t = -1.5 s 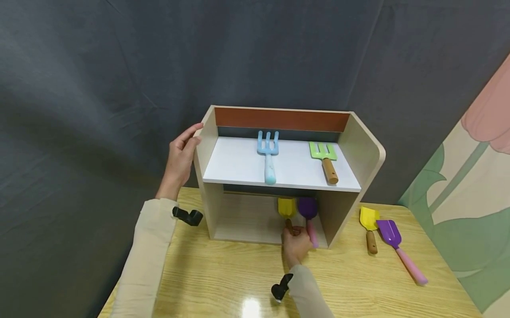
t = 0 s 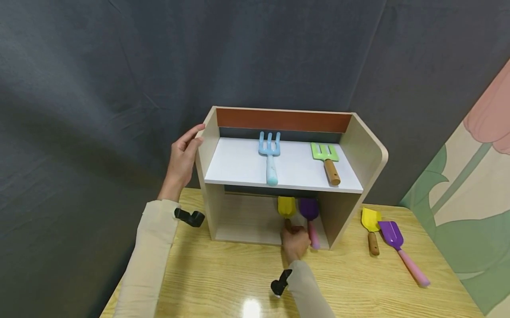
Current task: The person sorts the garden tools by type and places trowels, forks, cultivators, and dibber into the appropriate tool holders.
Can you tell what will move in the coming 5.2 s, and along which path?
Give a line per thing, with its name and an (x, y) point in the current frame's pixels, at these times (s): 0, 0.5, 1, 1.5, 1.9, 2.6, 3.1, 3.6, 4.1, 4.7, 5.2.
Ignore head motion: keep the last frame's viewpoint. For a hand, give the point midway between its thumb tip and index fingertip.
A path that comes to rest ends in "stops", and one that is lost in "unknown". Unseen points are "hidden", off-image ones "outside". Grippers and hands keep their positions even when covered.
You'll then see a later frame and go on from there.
right hand: (294, 228) (294, 228) (296, 226) (297, 223) (301, 225) (312, 228) (338, 228) (364, 230) (386, 232) (413, 231) (426, 238)

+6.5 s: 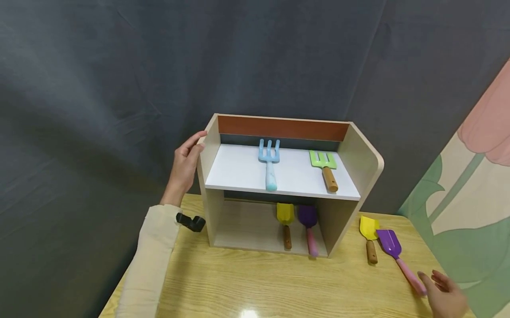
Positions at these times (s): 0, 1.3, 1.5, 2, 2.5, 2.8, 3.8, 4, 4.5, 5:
right hand: (431, 270) (424, 282) (422, 283) (421, 284) (417, 283) (414, 282) (414, 282) (415, 282) (417, 281) (418, 277)

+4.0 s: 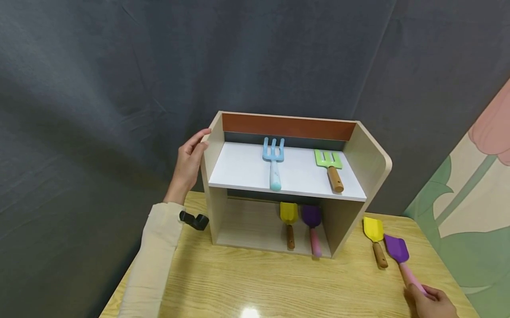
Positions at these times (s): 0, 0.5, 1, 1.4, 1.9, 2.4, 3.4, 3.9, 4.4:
purple toy shovel with pink handle: (402, 265) (405, 266) (405, 263) (406, 261) (407, 256) (407, 250) (409, 251) (407, 258) hidden
right hand: (421, 285) (423, 284) (425, 281) (427, 281) (428, 278) (426, 274) (436, 277) (438, 289) unknown

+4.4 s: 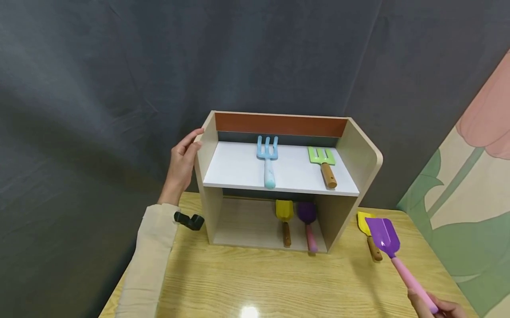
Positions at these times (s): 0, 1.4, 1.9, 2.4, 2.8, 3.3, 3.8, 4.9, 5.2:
purple toy shovel with pink handle: hidden hidden (338, 248) (328, 235) (324, 231) (315, 225) (301, 222) (280, 218) (275, 218)

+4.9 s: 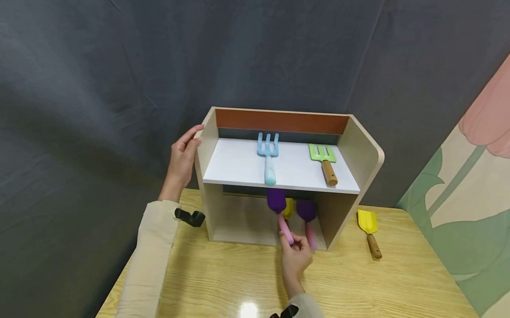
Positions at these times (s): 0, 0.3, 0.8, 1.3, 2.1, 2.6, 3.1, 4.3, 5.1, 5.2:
purple toy shovel with pink handle: (280, 216) (275, 216) (268, 214) (266, 215) stops
right hand: (292, 236) (286, 235) (278, 232) (275, 231) (275, 231) (272, 230) (270, 232) (269, 235) (272, 230) (273, 229)

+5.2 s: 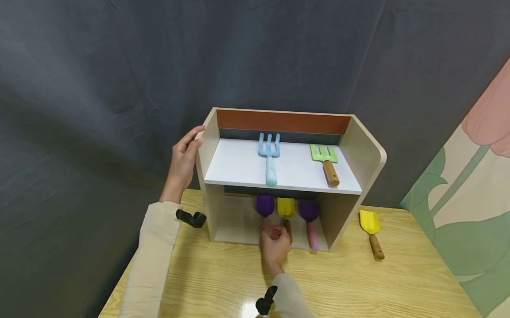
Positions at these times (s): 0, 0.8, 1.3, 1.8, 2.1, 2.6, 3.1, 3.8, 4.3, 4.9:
right hand: (274, 230) (275, 233) (276, 237) (284, 241) (295, 241) (305, 242) (314, 242) (333, 244) (350, 243) (375, 241)

